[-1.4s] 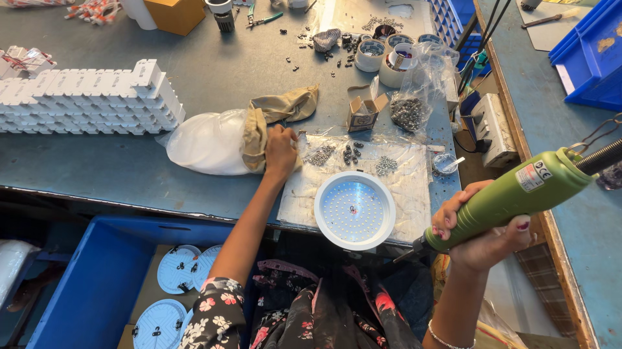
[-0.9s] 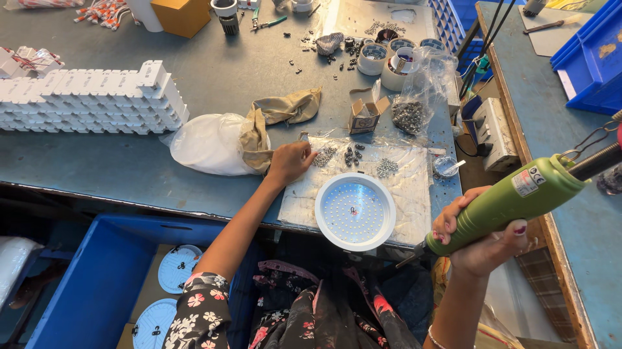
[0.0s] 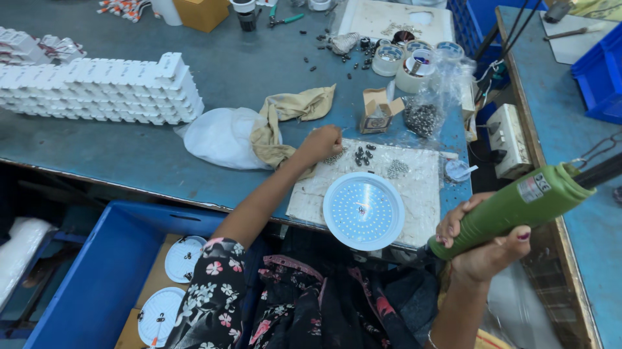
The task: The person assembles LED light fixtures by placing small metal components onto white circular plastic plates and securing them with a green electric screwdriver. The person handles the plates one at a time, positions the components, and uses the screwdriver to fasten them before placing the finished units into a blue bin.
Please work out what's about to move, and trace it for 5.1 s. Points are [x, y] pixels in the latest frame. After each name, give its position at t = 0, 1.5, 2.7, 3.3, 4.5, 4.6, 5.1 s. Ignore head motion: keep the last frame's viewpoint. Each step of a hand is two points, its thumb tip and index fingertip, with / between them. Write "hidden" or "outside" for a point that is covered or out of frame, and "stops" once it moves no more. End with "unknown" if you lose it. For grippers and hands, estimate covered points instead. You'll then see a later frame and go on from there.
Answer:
green electric screwdriver: [507, 211] [499, 217] [495, 207] [492, 187] [475, 191] [474, 191] [466, 191]
left hand: [339, 147]/[336, 143] [378, 262]/[381, 245] [380, 254]/[379, 238] [367, 226]/[380, 208] [367, 234]/[382, 208] stops
right hand: [534, 234]/[468, 212] [574, 251]/[482, 219] [565, 235]/[479, 211] [534, 214]/[474, 185] [503, 216]/[453, 186] [501, 218]/[452, 185] [479, 214]/[444, 184]

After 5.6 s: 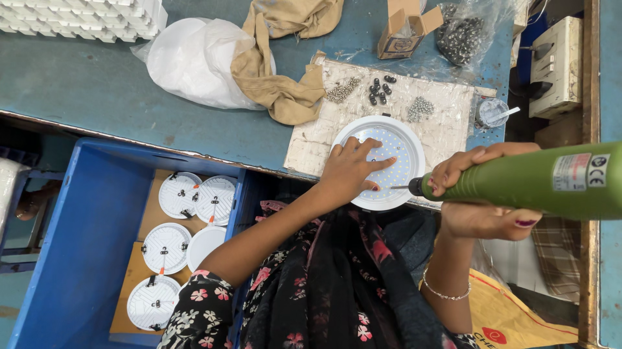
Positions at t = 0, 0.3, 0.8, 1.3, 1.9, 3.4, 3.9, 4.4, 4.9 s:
green electric screwdriver: [525, 180] [515, 178] [543, 167] [571, 183] [568, 184] [567, 195] [553, 158] [480, 53] [462, 56]
left hand: [375, 192]/[394, 163] [375, 192]/[393, 163] [377, 182]/[388, 157] [341, 108]/[339, 103] [342, 105]/[337, 94] [372, 209]/[379, 167] [369, 195]/[370, 159] [344, 146]/[336, 148] [344, 146]/[337, 147]
right hand: [543, 225]/[484, 156] [521, 225]/[473, 159] [566, 219]/[494, 153] [616, 240]/[517, 174] [620, 237]/[514, 174] outside/[533, 185] [610, 215]/[508, 150] [495, 82]/[439, 61] [457, 90]/[420, 68]

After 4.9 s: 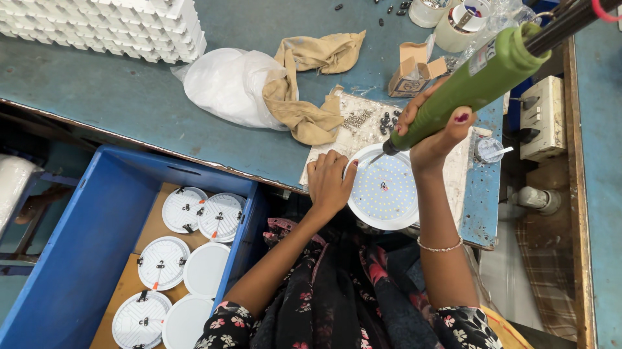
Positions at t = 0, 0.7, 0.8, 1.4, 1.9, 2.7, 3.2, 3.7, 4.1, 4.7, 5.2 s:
green electric screwdriver: [466, 89] [436, 97] [448, 91] outside [610, 151] [611, 157] outside outside outside [602, 144] [567, 129]
white round LED light plate: [385, 186] [384, 189] [384, 188] [366, 191] [380, 187] stops
left hand: [356, 165]/[349, 167] [357, 167]/[348, 168] [358, 169]/[348, 167] [394, 168]/[398, 159] [361, 120]/[354, 112] [380, 171]/[378, 169] [387, 217]/[387, 200] [393, 221]/[389, 204] [390, 217]/[385, 197] [387, 208]/[381, 187] [386, 200]/[382, 181]
right hand: [464, 116]/[431, 98] [435, 123]/[402, 116] [442, 120]/[411, 103] outside/[549, 158] outside/[535, 153] outside/[551, 148] outside/[559, 161] outside/[548, 159] outside/[542, 165] outside/[522, 148] [601, 170]/[495, 136]

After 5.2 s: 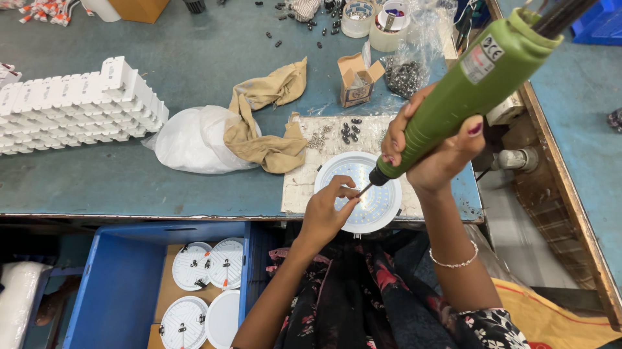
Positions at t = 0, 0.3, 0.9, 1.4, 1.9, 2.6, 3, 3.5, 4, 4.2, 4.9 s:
green electric screwdriver: [459, 99] [418, 76] [387, 73] [376, 77] [377, 81] [460, 84] [456, 100] [457, 101] [461, 99] [456, 101] [451, 98]
left hand: [359, 201]/[350, 185] [326, 180]/[311, 187] [326, 179]/[315, 192] [327, 181]/[316, 191] [328, 181]/[316, 193] [327, 180]/[316, 192] stops
right hand: [490, 126]/[412, 121] [432, 91]/[390, 87] [396, 83]/[366, 85] [383, 88]/[356, 90] [381, 92]/[357, 93] [474, 103]/[428, 101] [470, 118]/[426, 112] [471, 121]/[428, 114] [477, 114]/[429, 111] [468, 120]/[426, 115] [468, 110]/[422, 111]

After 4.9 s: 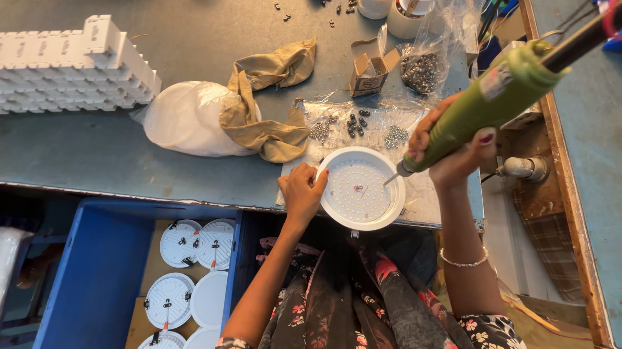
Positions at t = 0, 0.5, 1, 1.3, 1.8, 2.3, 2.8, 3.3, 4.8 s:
green electric screwdriver: [476, 109] [486, 147] [475, 151] [449, 165] [449, 103] [420, 99] [425, 96] [389, 109] [582, 192]
white round LED light plate: [361, 188] [367, 175] [367, 176] [366, 174] [372, 174] [370, 174] [370, 173] [371, 174] [361, 198]
left hand: [328, 173]/[317, 186] [335, 155]/[328, 165] [336, 151]/[326, 171] [336, 151]/[327, 174] [338, 152]/[331, 172] [338, 153]/[330, 174] [339, 151]/[330, 173] [339, 152]/[330, 174] [385, 236]/[394, 229]
right hand: [496, 125]/[441, 117] [493, 188]/[434, 154] [474, 186]/[420, 155] [436, 202]/[402, 163] [448, 139]/[403, 114] [414, 129]/[378, 110] [417, 126]/[380, 110] [381, 135]/[354, 118] outside/[547, 211]

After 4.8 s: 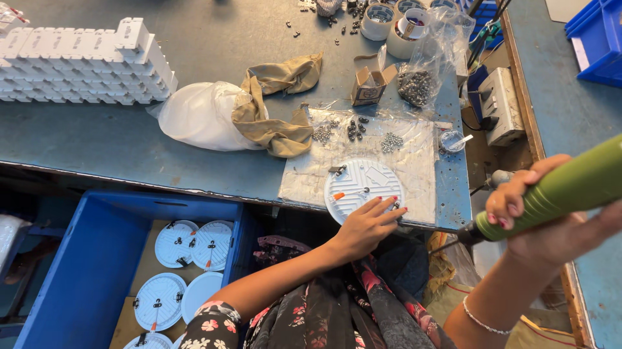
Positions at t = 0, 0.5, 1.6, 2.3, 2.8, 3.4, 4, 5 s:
green electric screwdriver: [564, 189] [551, 121] [474, 85] stops
left hand: [385, 228]/[394, 222] [342, 195]/[352, 179] [362, 197]/[372, 172] [356, 190]/[368, 178] [357, 188]/[371, 174] [362, 217]/[369, 175] [350, 227]/[363, 171] [350, 214]/[364, 179]
right hand: outside/[533, 201] [522, 171]/[535, 152] [370, 179]/[375, 185] [367, 186]/[372, 187] [371, 184]/[376, 185] [378, 177]/[378, 180] [372, 184]/[372, 180] [354, 212]/[356, 196]

